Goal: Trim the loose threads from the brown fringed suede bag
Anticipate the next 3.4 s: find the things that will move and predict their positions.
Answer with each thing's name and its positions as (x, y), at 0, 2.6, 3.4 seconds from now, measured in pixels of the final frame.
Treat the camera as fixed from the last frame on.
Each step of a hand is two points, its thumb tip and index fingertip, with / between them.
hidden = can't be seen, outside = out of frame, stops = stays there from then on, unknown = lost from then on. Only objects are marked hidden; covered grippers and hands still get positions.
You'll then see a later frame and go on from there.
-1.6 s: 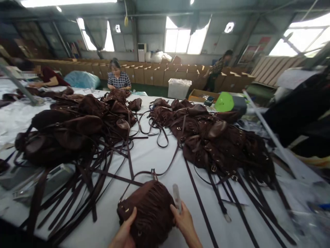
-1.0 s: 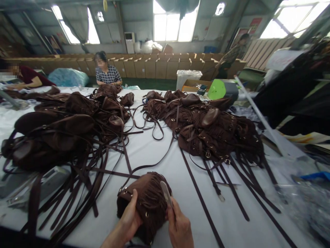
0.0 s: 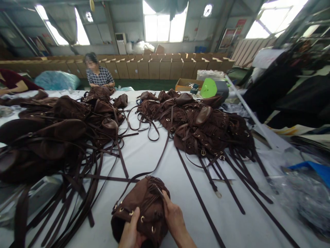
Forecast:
translucent plastic comb: (160, 192) (194, 193) (162, 195)
left hand: (143, 207)/(142, 202) (131, 210)/(132, 209) (132, 203)/(144, 205)
right hand: (166, 201)/(162, 190) (194, 199)/(190, 187) (166, 205)/(162, 192)

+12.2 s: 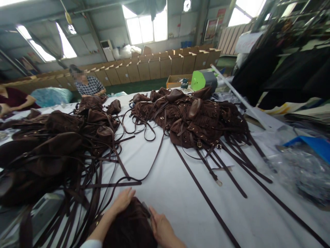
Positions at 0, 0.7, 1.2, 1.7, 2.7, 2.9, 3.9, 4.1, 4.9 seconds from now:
brown fringed suede bag: (130, 226) (136, 192) (147, 229) (147, 235) (159, 234) (154, 233) (152, 232) (145, 236) (136, 236)
translucent plastic comb: (148, 211) (157, 162) (152, 197) (154, 192) (175, 187) (158, 190) (150, 189) (142, 212) (152, 214)
left hand: (135, 190)/(135, 193) (135, 177)/(135, 177) (137, 227)/(131, 230) (148, 224)/(156, 207) (155, 227)/(155, 240) (145, 204)/(146, 214) (142, 210)/(147, 211) (143, 212)/(145, 216) (111, 213)/(102, 210)
right hand: (155, 219)/(149, 207) (159, 166)/(157, 164) (157, 204)/(152, 201) (158, 198)/(154, 189) (175, 193)/(170, 194) (166, 196)/(162, 193) (158, 199)/(155, 197) (150, 218)/(146, 213) (155, 221)/(154, 227)

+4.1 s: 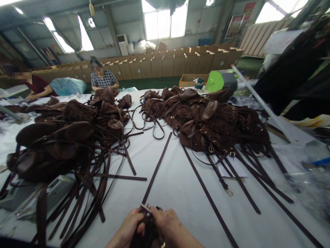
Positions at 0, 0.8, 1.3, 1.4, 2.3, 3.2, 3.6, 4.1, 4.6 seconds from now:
brown fringed suede bag: (150, 234) (140, 232) (143, 231) (142, 229) (137, 218) (144, 220) (148, 218) (143, 218) (140, 220)
translucent plastic comb: (147, 209) (157, 213) (139, 215) (148, 204) (144, 196) (177, 218) (182, 212) (189, 215) (186, 197)
left hand: (150, 210)/(151, 215) (118, 205)/(109, 200) (138, 220)/(141, 217) (137, 219)/(141, 215) (120, 212)/(120, 207) (125, 205)/(125, 202) (129, 203)/(129, 199) (124, 203)/(124, 200) (121, 204)/(121, 201)
right hand: (155, 216)/(151, 211) (160, 221)/(158, 226) (149, 220)/(147, 215) (154, 217)/(150, 210) (151, 211)/(145, 196) (181, 214)/(180, 219) (184, 203)/(186, 211) (185, 212)/(176, 204) (186, 201)/(184, 198)

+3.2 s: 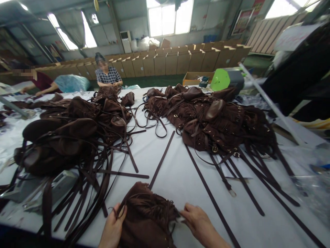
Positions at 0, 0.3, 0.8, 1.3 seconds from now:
translucent plastic comb: (179, 218) (185, 212) (192, 215) (188, 197)
right hand: (183, 213)/(183, 219) (187, 203)/(188, 210) (188, 212)/(179, 203) (189, 201)/(186, 198)

